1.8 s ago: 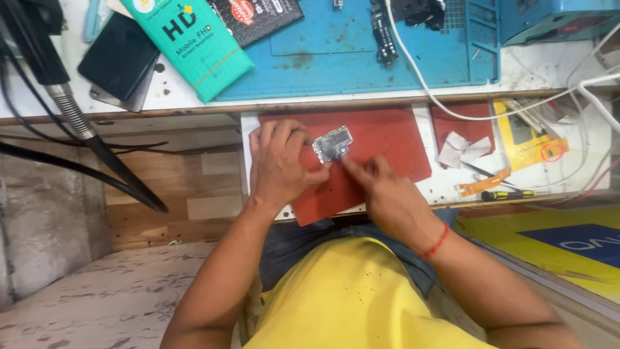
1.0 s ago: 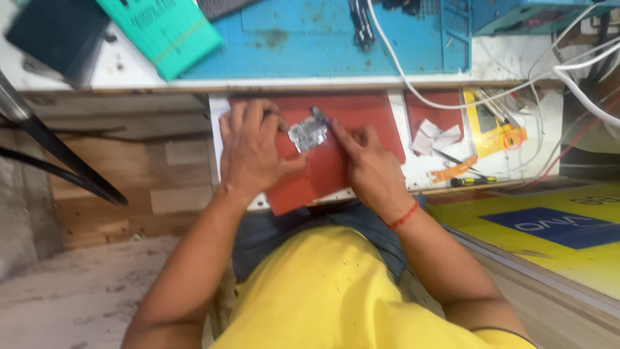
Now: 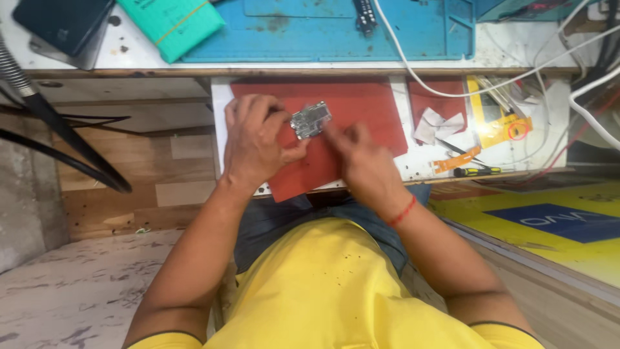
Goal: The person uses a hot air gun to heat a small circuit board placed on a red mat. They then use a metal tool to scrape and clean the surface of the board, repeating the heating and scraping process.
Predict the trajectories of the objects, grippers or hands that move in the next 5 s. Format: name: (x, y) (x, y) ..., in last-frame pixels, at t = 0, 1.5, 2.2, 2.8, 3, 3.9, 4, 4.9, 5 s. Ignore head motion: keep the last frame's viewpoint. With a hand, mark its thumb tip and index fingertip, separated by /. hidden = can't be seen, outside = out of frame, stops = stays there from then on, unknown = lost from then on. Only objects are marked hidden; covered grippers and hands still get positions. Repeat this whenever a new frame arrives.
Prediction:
purple and teal toothbrush: (321, 123) (319, 132) (321, 134) (329, 127) (313, 135) (318, 136) (324, 124) (329, 136) (322, 116)
left hand: (304, 146)/(290, 122) (309, 140)/(288, 115) (310, 140)/(291, 107) (309, 151)/(291, 121) (307, 153)/(290, 126) stops

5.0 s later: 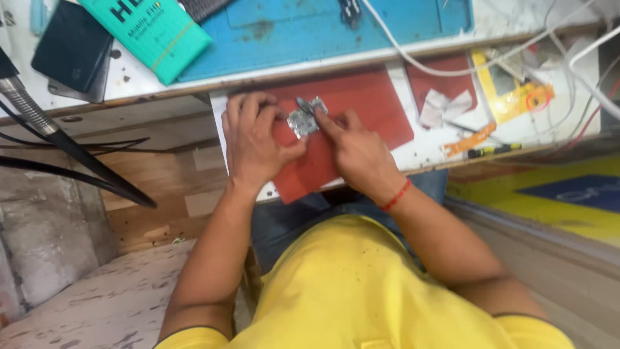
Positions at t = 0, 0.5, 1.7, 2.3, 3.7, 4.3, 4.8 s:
purple and teal toothbrush: (311, 110) (313, 112) (327, 117) hidden (330, 123) (321, 115) (320, 105)
right hand: (349, 152)/(325, 120) (349, 150)/(320, 120) (358, 147)/(332, 109) (406, 209)/(406, 201) (346, 136)/(326, 112) (349, 142)/(320, 113) (355, 148)/(324, 115)

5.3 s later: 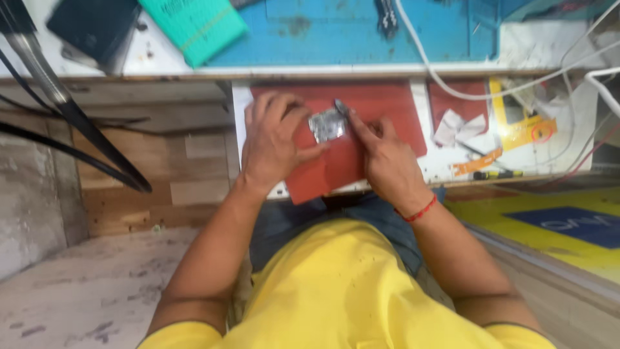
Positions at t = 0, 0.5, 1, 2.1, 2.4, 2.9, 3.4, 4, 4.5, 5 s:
purple and teal toothbrush: (345, 111) (335, 116) (327, 131) (342, 118) (329, 133) (337, 132) (332, 138) (345, 100) (350, 103) hidden
left hand: (322, 152)/(310, 118) (322, 148)/(312, 118) (322, 150)/(308, 126) (321, 143)/(310, 119) (320, 145)/(310, 118) (323, 144)/(310, 118) (324, 145)/(310, 122) (323, 146)/(311, 114) (326, 143)/(315, 115) (326, 133)/(303, 106)
right hand: (372, 155)/(350, 122) (363, 155)/(339, 120) (364, 159)/(338, 128) (366, 155)/(340, 122) (367, 160)/(340, 127) (371, 155)/(344, 121) (368, 164)/(343, 129) (371, 147)/(348, 113) (373, 148)/(350, 116) (376, 144)/(350, 120)

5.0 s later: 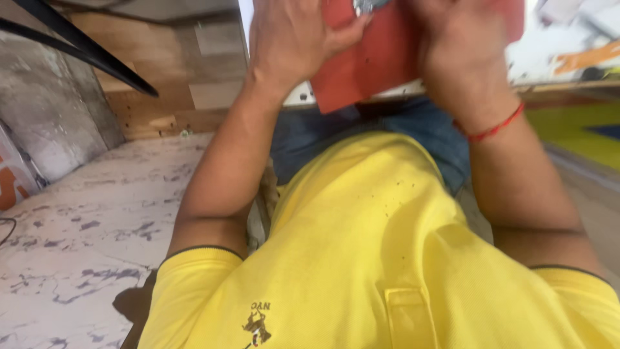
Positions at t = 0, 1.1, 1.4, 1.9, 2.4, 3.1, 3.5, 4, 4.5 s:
purple and teal toothbrush: hidden (367, 46) (393, 25) outside outside (386, 2) (368, 37) (376, 29) (385, 42)
left hand: (359, 30)/outside (357, 62)/(339, 24) (362, 57)/(339, 8) (358, 58)/(339, 23) (358, 58)/(340, 25) (357, 58)/(339, 24) (357, 58)/(339, 23) (360, 56)/(344, 19) (360, 63)/(341, 24)
right hand: (427, 41)/(393, 4) (409, 66)/(386, 27) (416, 55)/outside (420, 59)/(391, 19) (418, 59)/(386, 23) (416, 62)/(388, 22) (413, 57)/(385, 19) (412, 50)/(382, 8) (418, 70)/(388, 18)

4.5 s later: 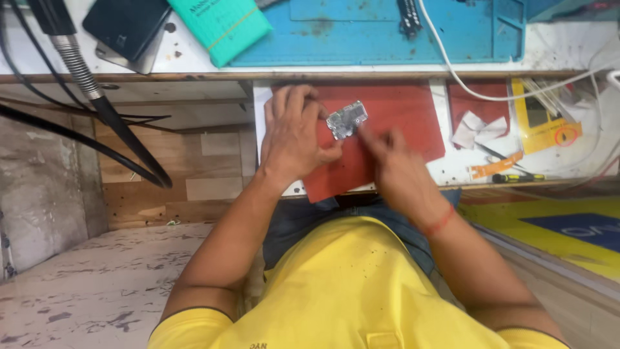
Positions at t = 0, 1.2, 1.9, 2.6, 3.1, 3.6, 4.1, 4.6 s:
purple and teal toothbrush: (355, 128) (341, 123) (354, 112) (358, 102) (353, 116) (358, 114) (356, 112) (354, 108)

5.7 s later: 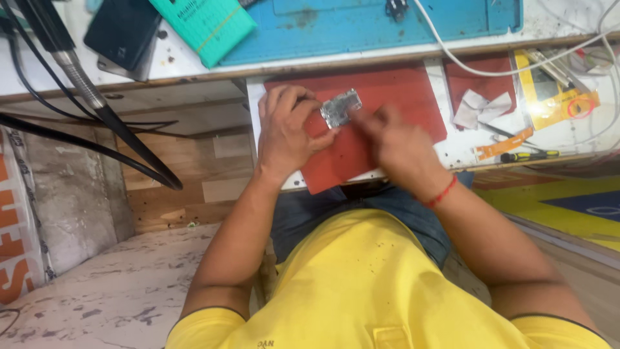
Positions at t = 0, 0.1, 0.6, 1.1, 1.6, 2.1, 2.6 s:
purple and teal toothbrush: (350, 111) (352, 93) (364, 92) (427, 99) (453, 132) stops
black hot air gun with hose: (46, 25) (46, 25) (46, 25) outside (136, 120) (306, 143) (237, 130)
left hand: (331, 131)/(318, 104) (331, 131)/(318, 105) (316, 126)/(297, 100) (45, 17)/(46, 16) (186, 90)/(154, 68) (302, 180)/(237, 160) (262, 108)/(264, 95)
right hand: (378, 134)/(351, 103) (375, 137)/(348, 104) (387, 125)/(374, 97) (416, 133)/(424, 111) (345, 150)/(351, 117) (333, 144)/(333, 122) (344, 100)/(344, 61)

